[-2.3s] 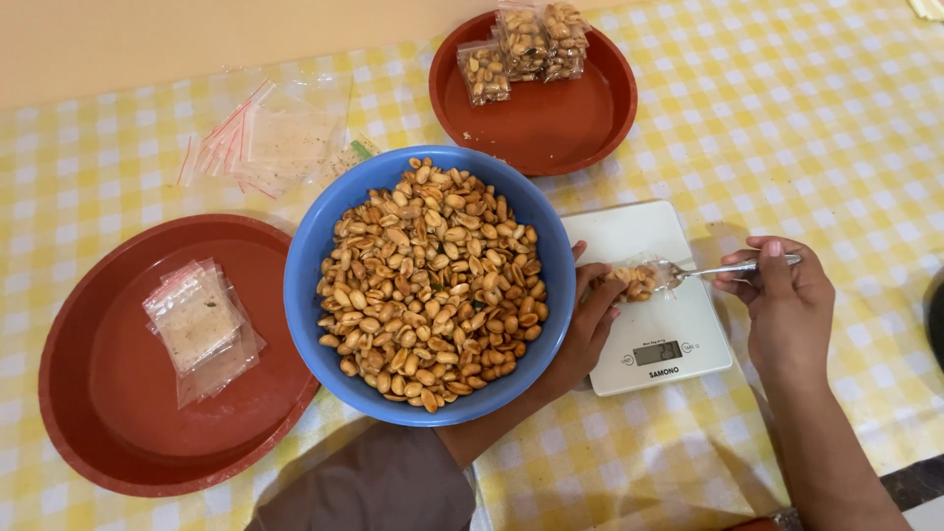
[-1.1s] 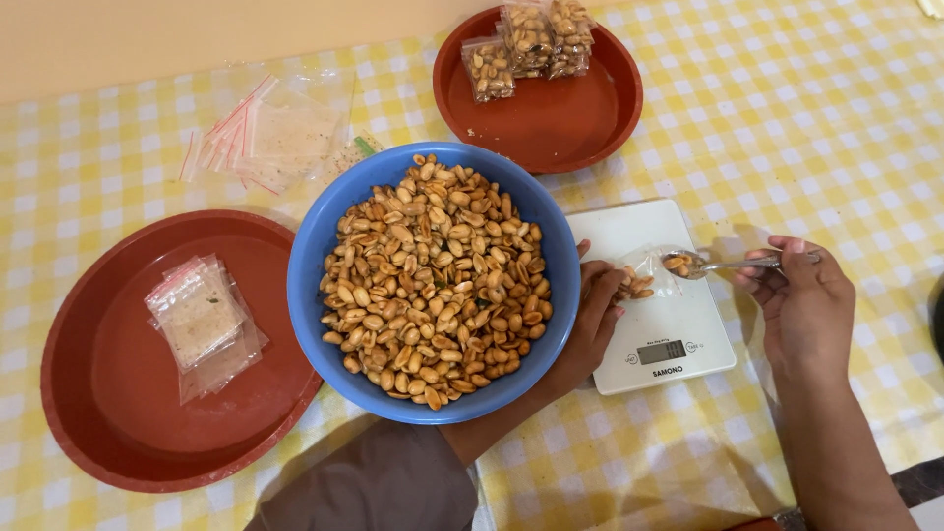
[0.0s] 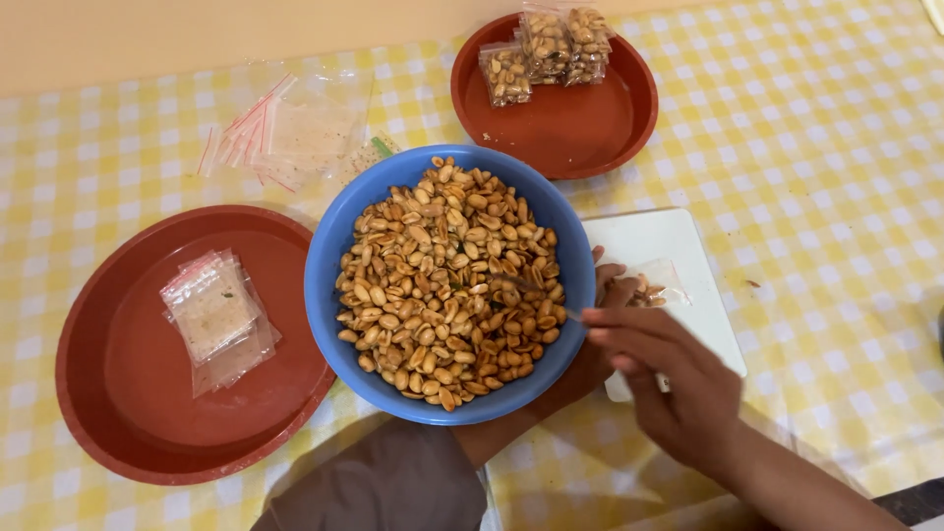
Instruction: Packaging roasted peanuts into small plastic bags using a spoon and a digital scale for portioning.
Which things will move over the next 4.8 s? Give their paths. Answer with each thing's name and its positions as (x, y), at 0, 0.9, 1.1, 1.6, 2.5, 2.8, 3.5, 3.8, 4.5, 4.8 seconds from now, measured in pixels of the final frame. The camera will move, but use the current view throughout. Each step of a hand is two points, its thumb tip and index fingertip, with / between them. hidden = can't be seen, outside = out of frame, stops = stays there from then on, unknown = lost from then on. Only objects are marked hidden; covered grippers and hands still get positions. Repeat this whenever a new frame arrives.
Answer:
metal spoon: (561, 307) (754, 273) (752, 272) (750, 275) (738, 275) (740, 273) (775, 263) (750, 269) (770, 248) (792, 277)
left hand: (631, 315)/(646, 285) (628, 310)/(648, 299) (626, 311)/(646, 303) (627, 309)/(647, 302) (625, 309)/(648, 301) (630, 307)/(641, 281) (630, 310)/(637, 275) (633, 309)/(634, 278) (632, 313)/(627, 288) (630, 311)/(627, 294)
right hand: (621, 355)/(595, 339) (825, 244)/(800, 260) (820, 251)/(799, 260) (819, 244)/(793, 255) (792, 242)/(769, 255) (796, 243)/(772, 253) (847, 237)/(818, 248) (836, 248)/(809, 256) (853, 252)/(822, 252) (873, 248)/(839, 269)

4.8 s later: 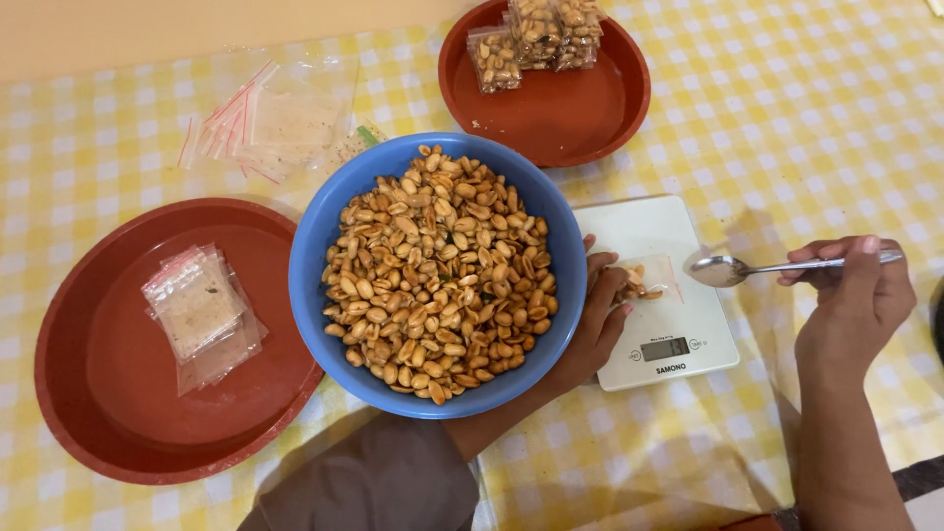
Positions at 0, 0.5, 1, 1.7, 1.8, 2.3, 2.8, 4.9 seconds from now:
metal spoon: (786, 265) (750, 271) (721, 275) (722, 268) (719, 266) (739, 259) (770, 255) (536, 333)
right hand: (868, 236)/(834, 257) (811, 241)/(780, 259) (773, 240)/(747, 260) (779, 238)/(752, 255) (768, 239)/(742, 255) (795, 235)/(770, 253) (837, 232)/(807, 247) unknown

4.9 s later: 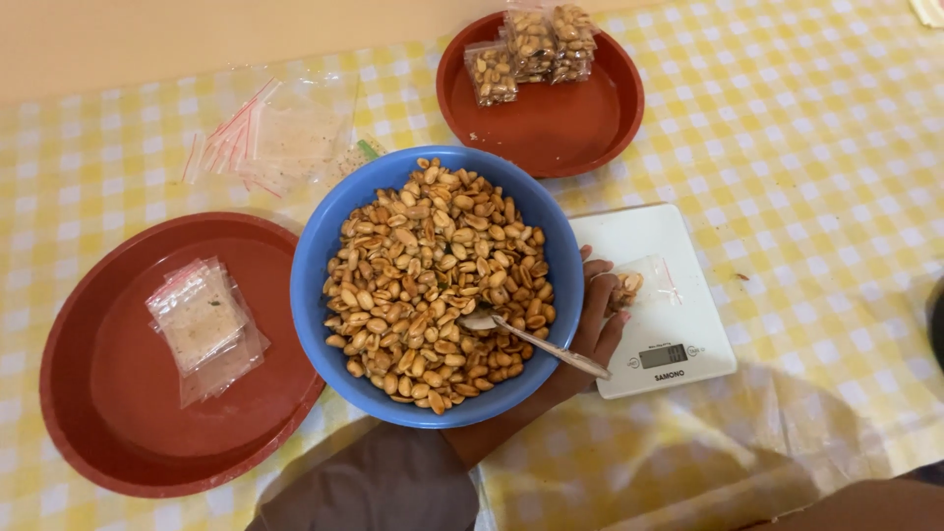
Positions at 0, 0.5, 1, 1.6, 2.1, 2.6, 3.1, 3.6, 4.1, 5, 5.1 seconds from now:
small zip bag of peanuts: (639, 285) (637, 285) (640, 287) (641, 284) (644, 282) (653, 318) (662, 338) (674, 357) (669, 359) (668, 367) (668, 366)
left hand: (620, 311)/(611, 294) (621, 315)/(613, 291) (620, 318)/(616, 281) (624, 311)/(622, 272) (627, 310)/(630, 279) (654, 338)/(649, 296) (664, 349)/(658, 339) (661, 359)/(664, 358) stops

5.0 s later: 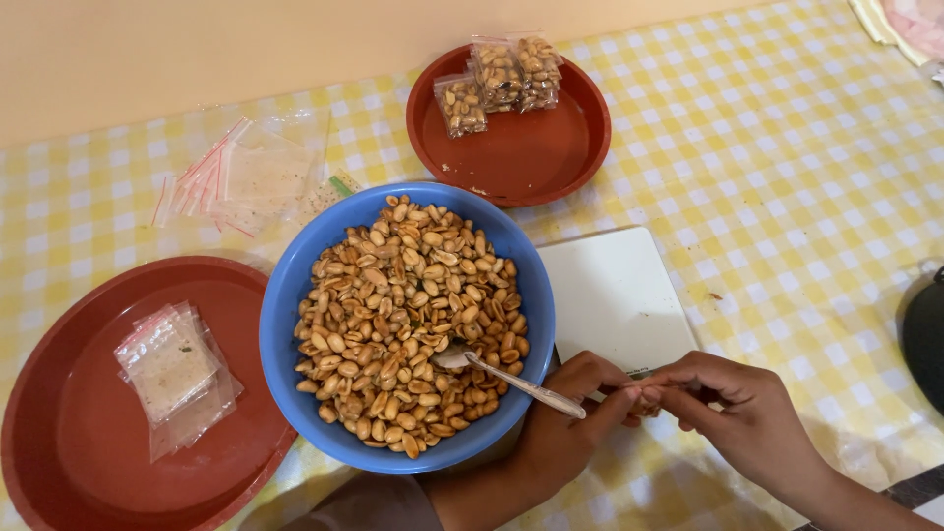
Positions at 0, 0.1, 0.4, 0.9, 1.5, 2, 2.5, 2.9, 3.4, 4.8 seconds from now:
small zip bag of peanuts: (643, 395) (643, 396) (642, 400) (642, 413) (643, 418) (646, 378) (658, 384) (647, 378) (644, 368) (631, 377)
left hand: (635, 390)/(641, 397) (632, 385)/(639, 392) (630, 382)/(644, 396) (638, 392)/(638, 401) (625, 382)/(633, 384) (654, 400)/(636, 360) (646, 406)/(638, 353) (639, 396)/(634, 355) (647, 400)/(625, 334) (630, 390)/(618, 334)
right hand: (652, 394)/(638, 392) (645, 395)/(632, 383) (651, 395)/(642, 387) (646, 403)/(680, 417) (670, 376)/(702, 405) (651, 405)/(653, 390) (657, 408)/(647, 358) (655, 399)/(639, 358) (654, 406)/(650, 361) (654, 404)/(636, 381)

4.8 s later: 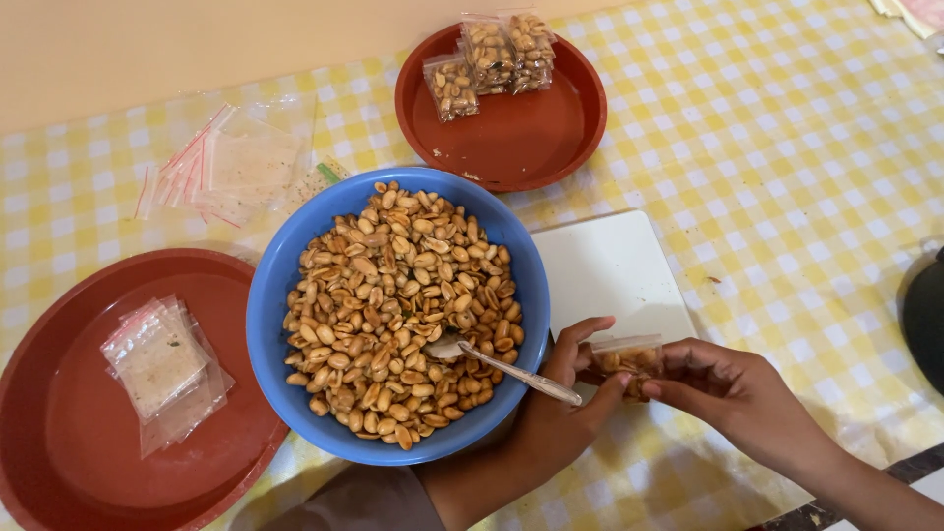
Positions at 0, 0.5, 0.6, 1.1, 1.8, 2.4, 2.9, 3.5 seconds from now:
small zip bag of peanuts: (627, 364) (629, 348) (628, 347) (645, 327) (444, 80) (441, 82) stops
left hand: (625, 377)/(614, 320) (639, 386)/(606, 313) (633, 382)/(605, 313) (640, 391)/(599, 306) (662, 491)/(690, 479) (663, 481)/(685, 467) stops
right hand: (650, 391)/(632, 368) (653, 391)/(644, 354) (656, 390)/(650, 352) (668, 344)/(657, 324) (479, 104)/(461, 75) (487, 94)/(486, 107) (448, 110)/(449, 91) (464, 92)/(457, 91)

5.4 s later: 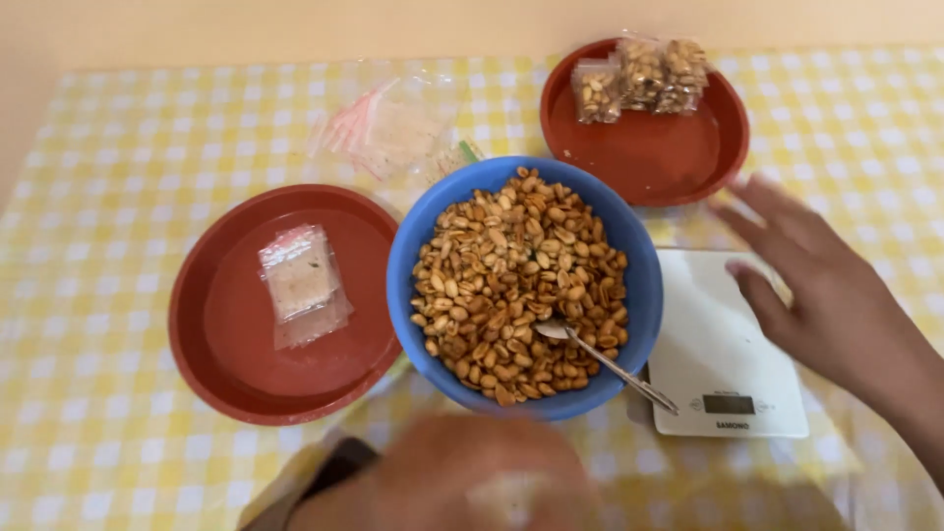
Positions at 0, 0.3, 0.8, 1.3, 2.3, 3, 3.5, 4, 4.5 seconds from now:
metal spoon: (606, 363) (598, 357) (614, 332) stops
empty small zip bag: (298, 271) (298, 271) (302, 265) (295, 250) (600, 467) (605, 477) (600, 464) (599, 462) (596, 455)
left hand: outside/(584, 485) (275, 246)/(274, 226) (272, 261)/(264, 247) (263, 257)/(267, 258) (596, 490)/(602, 469) (595, 510)/(602, 487) (594, 463)/(589, 467) (593, 483)/(593, 481) (585, 479)/(592, 492)
right hand: (738, 272)/(717, 206) (671, 422)/(623, 364) (682, 374)/(658, 346) (665, 371)/(638, 346) (629, 476)/(603, 457) (613, 487)/(620, 473) (607, 479)/(626, 465) (606, 485)/(618, 461) (603, 467)/(619, 466)

